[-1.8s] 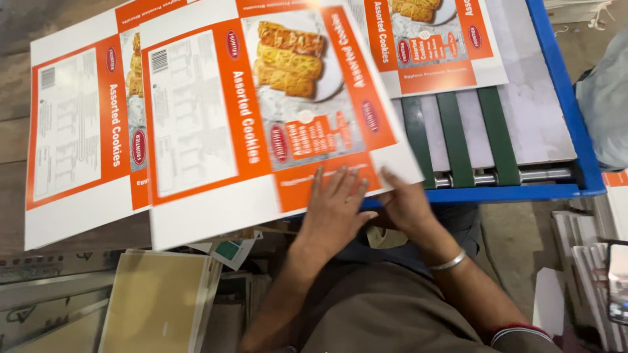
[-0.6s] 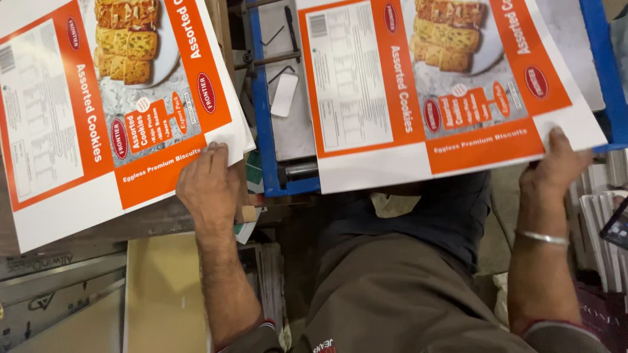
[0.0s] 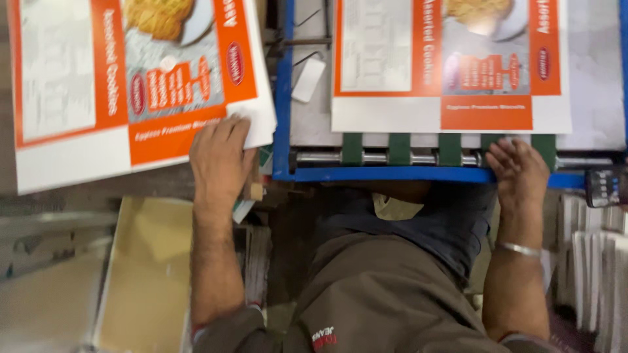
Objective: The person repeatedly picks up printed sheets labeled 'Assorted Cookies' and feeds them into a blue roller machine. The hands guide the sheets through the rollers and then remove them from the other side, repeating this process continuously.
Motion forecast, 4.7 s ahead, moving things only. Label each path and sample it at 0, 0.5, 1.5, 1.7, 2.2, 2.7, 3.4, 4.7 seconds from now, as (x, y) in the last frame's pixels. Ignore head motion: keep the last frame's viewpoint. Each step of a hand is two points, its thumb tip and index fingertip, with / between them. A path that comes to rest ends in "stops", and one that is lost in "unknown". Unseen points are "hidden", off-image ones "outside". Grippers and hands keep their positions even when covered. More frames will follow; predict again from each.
orange printed cookie box sheet: (132, 54) (227, 92) (449, 89) (443, 92) (459, 48) outside outside hidden
orange printed cookie box sheet: hidden (136, 40) (136, 40) (136, 40) (136, 40) (136, 40) (238, 58) (460, 72)
left hand: (248, 146)/(245, 123) (352, 163)/(348, 137) (243, 122)/(245, 103) (251, 127)/(248, 102) (249, 132)/(250, 111) (249, 141)/(241, 109) (357, 164)/(357, 131) (246, 127)/(248, 109)
right hand: (525, 144)/(514, 140) (408, 171)/(393, 158) (553, 190)/(573, 174) (544, 203)/(566, 184) (547, 141)/(555, 130) (518, 159)/(514, 152) (379, 154)/(367, 137) (566, 154)/(588, 136)

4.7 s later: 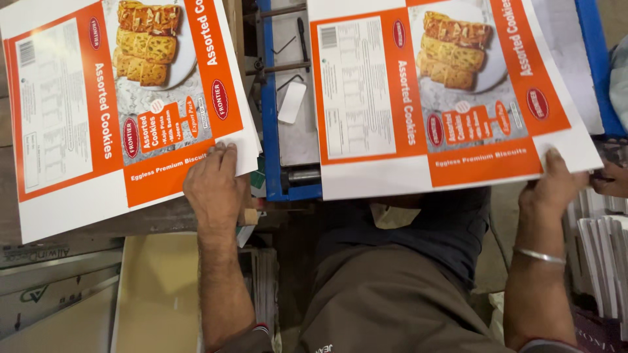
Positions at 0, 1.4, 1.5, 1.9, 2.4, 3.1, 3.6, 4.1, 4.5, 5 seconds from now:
orange printed cookie box sheet: (437, 83) outside outside outside outside hidden hidden hidden hidden hidden
orange printed cookie box sheet: (123, 103) (294, 98) (337, 96) (449, 83) (446, 120) (433, 41) stops
orange printed cookie box sheet: hidden (110, 95) (110, 95) (110, 95) (110, 95) (110, 95) (117, 96) (255, 93) (421, 91) (430, 128)
left hand: (232, 163)/(232, 147) (350, 201)/(329, 156) (315, 190)/(287, 150) (239, 164)/(229, 142) (235, 166)/(231, 148) (235, 178)/(227, 154) (203, 167)/(202, 149) (372, 207)/(363, 167) (262, 169)/(242, 143) (242, 165)/(239, 154)
right hand: (549, 152)/(568, 133) (434, 143)/(434, 121) (472, 135)/(479, 113) (551, 154)/(576, 138) (538, 203)/(559, 188) (488, 152)/(483, 148) (447, 170)/(438, 161) (386, 159)/(383, 140) (534, 150)/(548, 139) (527, 206)/(543, 193)

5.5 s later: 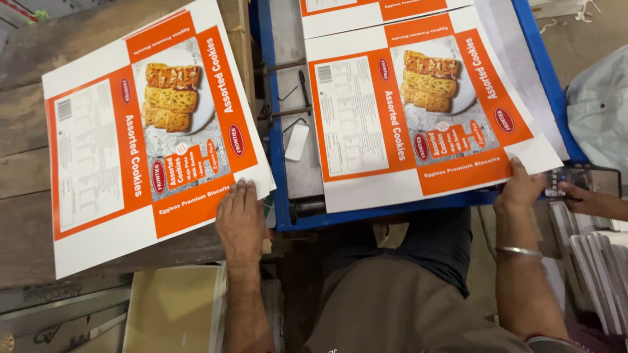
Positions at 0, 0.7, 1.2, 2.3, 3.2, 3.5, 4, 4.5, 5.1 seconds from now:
orange printed cookie box sheet: (414, 110) (402, 49) (402, 49) (402, 49) hidden hidden hidden hidden hidden
orange printed cookie box sheet: (149, 132) (144, 146) (288, 126) (437, 105) (427, 40) (427, 40) (427, 40) hidden hidden
orange printed cookie box sheet: hidden (152, 140) (152, 140) (152, 140) (152, 140) (146, 134) (263, 112) (421, 85) (419, 113)
left hand: (259, 200)/(250, 182) (204, 216)/(202, 194) (363, 215)/(344, 182) (259, 196)/(257, 178) (264, 211)/(252, 185) (204, 196)/(200, 173) (376, 207)/(360, 169) (272, 189)/(262, 175) (270, 194)/(260, 172)
right hand: (513, 157)/(522, 147) (456, 158)/(454, 151) (401, 161)/(395, 149) (520, 190)/(534, 176) (477, 166)/(472, 163) (459, 165)/(452, 161) (389, 155)/(383, 146) (524, 140)/(540, 124) (526, 173)/(539, 158)

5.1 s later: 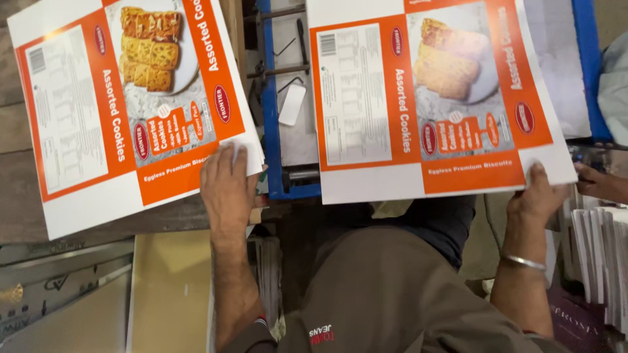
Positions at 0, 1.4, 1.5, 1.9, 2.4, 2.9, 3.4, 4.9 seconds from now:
orange printed cookie box sheet: (427, 88) outside outside outside hidden hidden hidden hidden
orange printed cookie box sheet: (132, 98) (140, 102) (149, 102) (298, 89) (456, 46) (430, 63) (422, 30) hidden
orange printed cookie box sheet: hidden (112, 104) (112, 104) (112, 104) (112, 104) (112, 104) (112, 104) (449, 65)
left hand: (253, 173)/(242, 149) (189, 167)/(183, 150) (232, 160)/(222, 142) (336, 183)/(320, 148) (244, 164)/(236, 144) (247, 172)/(240, 148) (246, 171)/(239, 150) (219, 117)/(203, 110)
right hand: (535, 164)/(551, 149) (438, 148)/(428, 138) (399, 161)/(387, 148) (441, 132)/(438, 116) (557, 136)/(579, 123) (537, 132)/(553, 117) (489, 112)/(483, 106) (574, 127)/(571, 116)

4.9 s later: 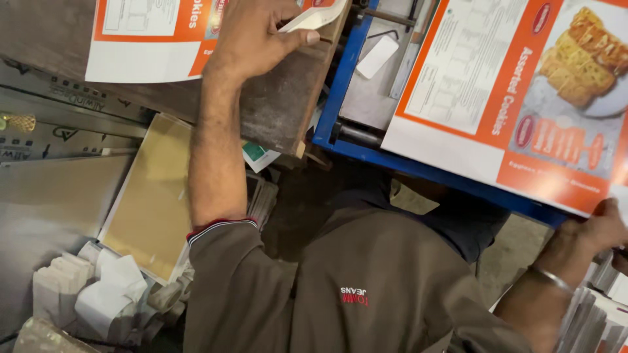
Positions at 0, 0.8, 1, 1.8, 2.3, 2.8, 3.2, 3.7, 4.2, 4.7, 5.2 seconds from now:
orange printed cookie box sheet: (535, 88) (533, 58) (536, 38) outside hidden hidden hidden hidden hidden hidden hidden
orange printed cookie box sheet: (186, 24) outside outside (344, 18) (534, 54) (532, 121) (547, 71) (577, 17) (577, 17) hidden hidden
orange printed cookie box sheet: hidden hidden hidden outside outside outside outside outside (336, 25) (542, 62) (530, 111)
left hand: (311, 39)/(296, 27) (303, 105)/(315, 84) (306, 112)/(316, 82) (426, 178)/(432, 136) (312, 110)/(300, 77) (302, 94)/(297, 72) (302, 102)/(299, 76) (300, 102)/(295, 80) (433, 170)/(437, 144) (423, 204)/(429, 154) (314, 101)/(303, 65)
right hand: (612, 196)/(614, 185) (588, 161)/(602, 155) (561, 154)/(559, 150) (438, 143)/(426, 127) (601, 177)/(617, 166) (577, 242)/(602, 227) (599, 183)/(619, 170) (552, 177)/(547, 172) (428, 161)/(421, 145) (593, 182)/(614, 174) (572, 228)/(604, 220)

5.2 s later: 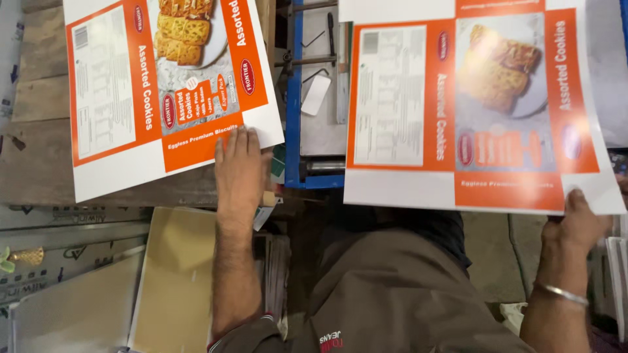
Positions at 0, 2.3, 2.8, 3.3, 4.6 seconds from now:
orange printed cookie box sheet: (471, 98) outside outside outside hidden
orange printed cookie box sheet: (165, 74) (165, 74) (174, 68) (370, 37) outside
right hand: (571, 191)/(600, 173) outside (462, 48)/(453, 39) (504, 57)/(515, 42) (496, 93)/(503, 90)

